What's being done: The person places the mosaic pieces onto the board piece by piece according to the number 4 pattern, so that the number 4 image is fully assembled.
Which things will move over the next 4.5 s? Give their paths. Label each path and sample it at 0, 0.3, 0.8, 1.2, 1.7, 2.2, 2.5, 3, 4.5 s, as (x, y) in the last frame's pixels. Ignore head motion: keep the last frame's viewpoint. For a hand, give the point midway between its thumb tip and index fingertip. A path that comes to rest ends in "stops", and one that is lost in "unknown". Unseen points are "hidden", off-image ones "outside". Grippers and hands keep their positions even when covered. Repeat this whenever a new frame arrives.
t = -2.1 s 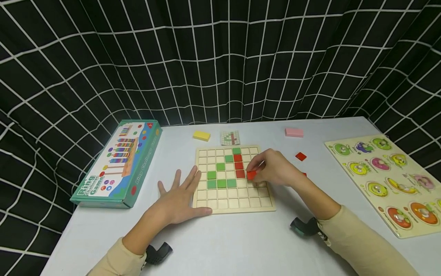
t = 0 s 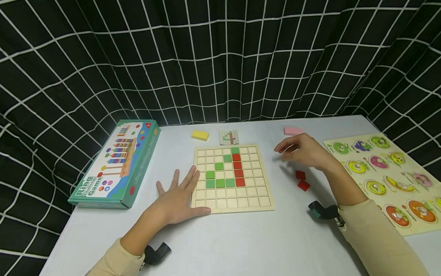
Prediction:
red square mosaic tile: hidden hidden (300, 155) (300, 156) (298, 155) (295, 155) (289, 155) (278, 158) (245, 187)
right hand: (284, 154) (293, 153) (301, 157) (302, 157) (300, 156) (296, 155) (292, 155) (283, 160) (251, 189)

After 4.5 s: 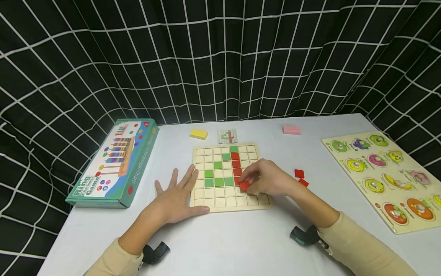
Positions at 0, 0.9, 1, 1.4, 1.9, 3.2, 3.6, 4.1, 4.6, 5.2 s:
red square mosaic tile: (299, 173) (299, 173) (299, 173) (299, 173) hidden (298, 172) (297, 171) (286, 174) (268, 183) (253, 191)
right hand: (250, 188) (248, 191) (248, 191) (254, 184) (285, 173) (304, 175) (301, 172) (291, 174) (274, 184) (260, 193)

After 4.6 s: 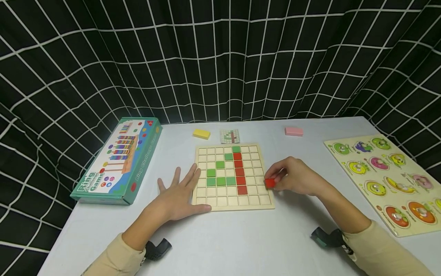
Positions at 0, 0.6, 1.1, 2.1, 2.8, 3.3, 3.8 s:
red square mosaic tile: (269, 183) (255, 191) (247, 197) (243, 200) stops
right hand: (276, 185) (262, 193) (255, 199) (251, 201) (260, 195) (280, 188) (302, 186)

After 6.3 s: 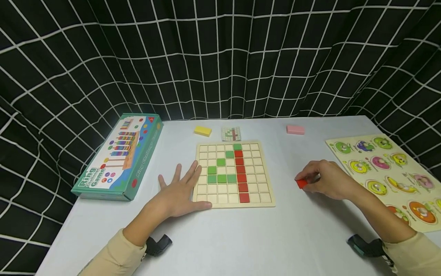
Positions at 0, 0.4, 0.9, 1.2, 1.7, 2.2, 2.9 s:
red square mosaic tile: (302, 182) (294, 179) (276, 175) (268, 175) (257, 174) (254, 176) hidden
right hand: (304, 185) (296, 182) (278, 177) (270, 176) (259, 177) (257, 178) unknown

